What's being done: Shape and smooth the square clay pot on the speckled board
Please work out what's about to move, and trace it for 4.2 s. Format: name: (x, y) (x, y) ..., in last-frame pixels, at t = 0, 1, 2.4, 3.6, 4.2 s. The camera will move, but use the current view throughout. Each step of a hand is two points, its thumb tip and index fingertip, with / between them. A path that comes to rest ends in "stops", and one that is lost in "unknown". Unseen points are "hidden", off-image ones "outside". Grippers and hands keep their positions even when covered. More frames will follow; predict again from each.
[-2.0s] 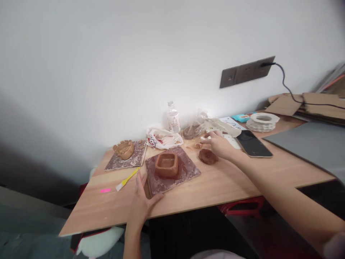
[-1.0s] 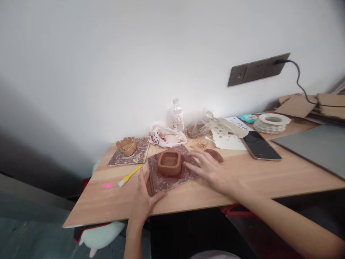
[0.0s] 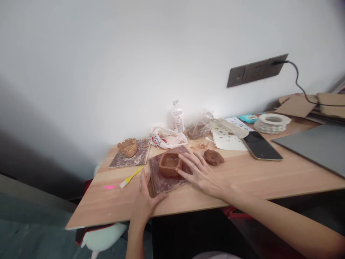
right hand: (190, 175)/(177, 170) (194, 177)/(179, 168) (177, 188)/(178, 172) (179, 169)/(179, 168) (182, 170)/(179, 169)

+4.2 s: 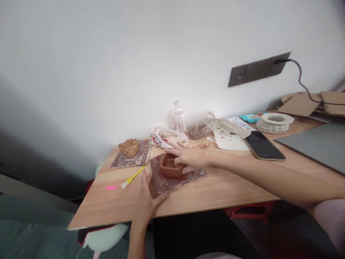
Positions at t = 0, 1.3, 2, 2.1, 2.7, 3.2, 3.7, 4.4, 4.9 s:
right hand: (183, 170)/(181, 169) (178, 176)/(181, 169) (180, 178)/(178, 167) (182, 177)/(178, 167) (183, 170)/(181, 168) (182, 170)/(180, 169) (183, 171)/(182, 170) (180, 168)/(180, 168) (183, 164)/(179, 163)

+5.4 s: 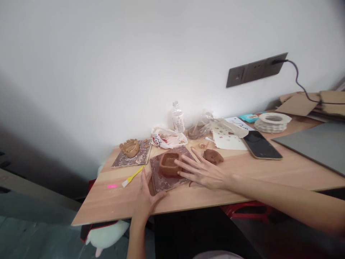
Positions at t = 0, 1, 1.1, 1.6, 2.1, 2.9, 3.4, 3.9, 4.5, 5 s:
left hand: (165, 188)/(142, 167) (164, 188)/(141, 168) (164, 188)/(142, 168) (164, 188)/(142, 168) (164, 187)/(142, 168) (164, 188)/(142, 167) (164, 187)/(142, 168) (164, 187)/(142, 167) (164, 187)/(142, 168) (154, 180)/(138, 165)
right hand: (187, 180)/(176, 172) (193, 180)/(183, 167) (186, 181)/(182, 164) (178, 184)/(179, 166) (177, 186)/(176, 169) (179, 194)/(176, 170) (177, 192)/(173, 171) (187, 184)/(177, 171) (183, 168)/(178, 164) (191, 143)/(181, 145)

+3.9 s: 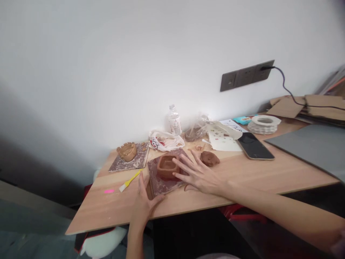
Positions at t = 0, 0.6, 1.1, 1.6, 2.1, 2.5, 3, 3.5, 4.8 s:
left hand: (162, 191)/(140, 171) (162, 191)/(141, 172) (153, 184)/(136, 169) (147, 158)/(147, 145) (150, 160)/(151, 151) (148, 158)/(151, 150) (151, 160)/(153, 152) stops
right hand: (185, 186)/(175, 174) (181, 171)/(176, 167) (188, 145)/(179, 148) (205, 146)/(202, 149) (205, 149)/(201, 152) (191, 148)/(179, 154) (177, 158)/(168, 161) (175, 158)/(167, 162) (177, 160)/(177, 165)

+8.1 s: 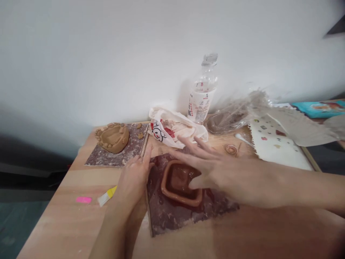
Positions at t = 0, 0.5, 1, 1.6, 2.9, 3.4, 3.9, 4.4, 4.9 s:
left hand: (149, 164)/(150, 147) (149, 160)/(149, 143) (148, 159)/(149, 141) (149, 160)/(149, 141) (147, 156)/(145, 141) (148, 193)/(143, 171) (148, 196)/(138, 176) stops
right hand: (201, 183)/(190, 189) (251, 152)/(234, 152) (242, 160)/(216, 162) (204, 185)/(188, 174) (211, 188)/(192, 171) (213, 198)/(197, 174) (213, 228)/(199, 194) (203, 224)/(194, 200) (207, 224)/(198, 195)

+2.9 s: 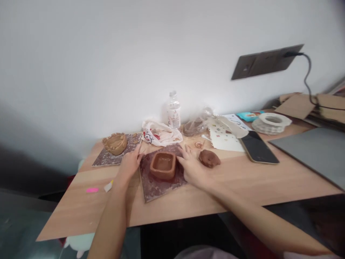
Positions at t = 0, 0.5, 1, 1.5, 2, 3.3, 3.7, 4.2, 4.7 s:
left hand: (141, 154)/(140, 144) (142, 175)/(139, 162) (142, 178)/(135, 167) stops
right hand: (186, 170)/(173, 162) (185, 174)/(175, 162) (183, 189)/(174, 170) (179, 191)/(171, 173) (181, 191)/(175, 172) (177, 193)/(170, 175) (184, 192)/(177, 171) (180, 195)/(174, 175) (178, 198)/(173, 177)

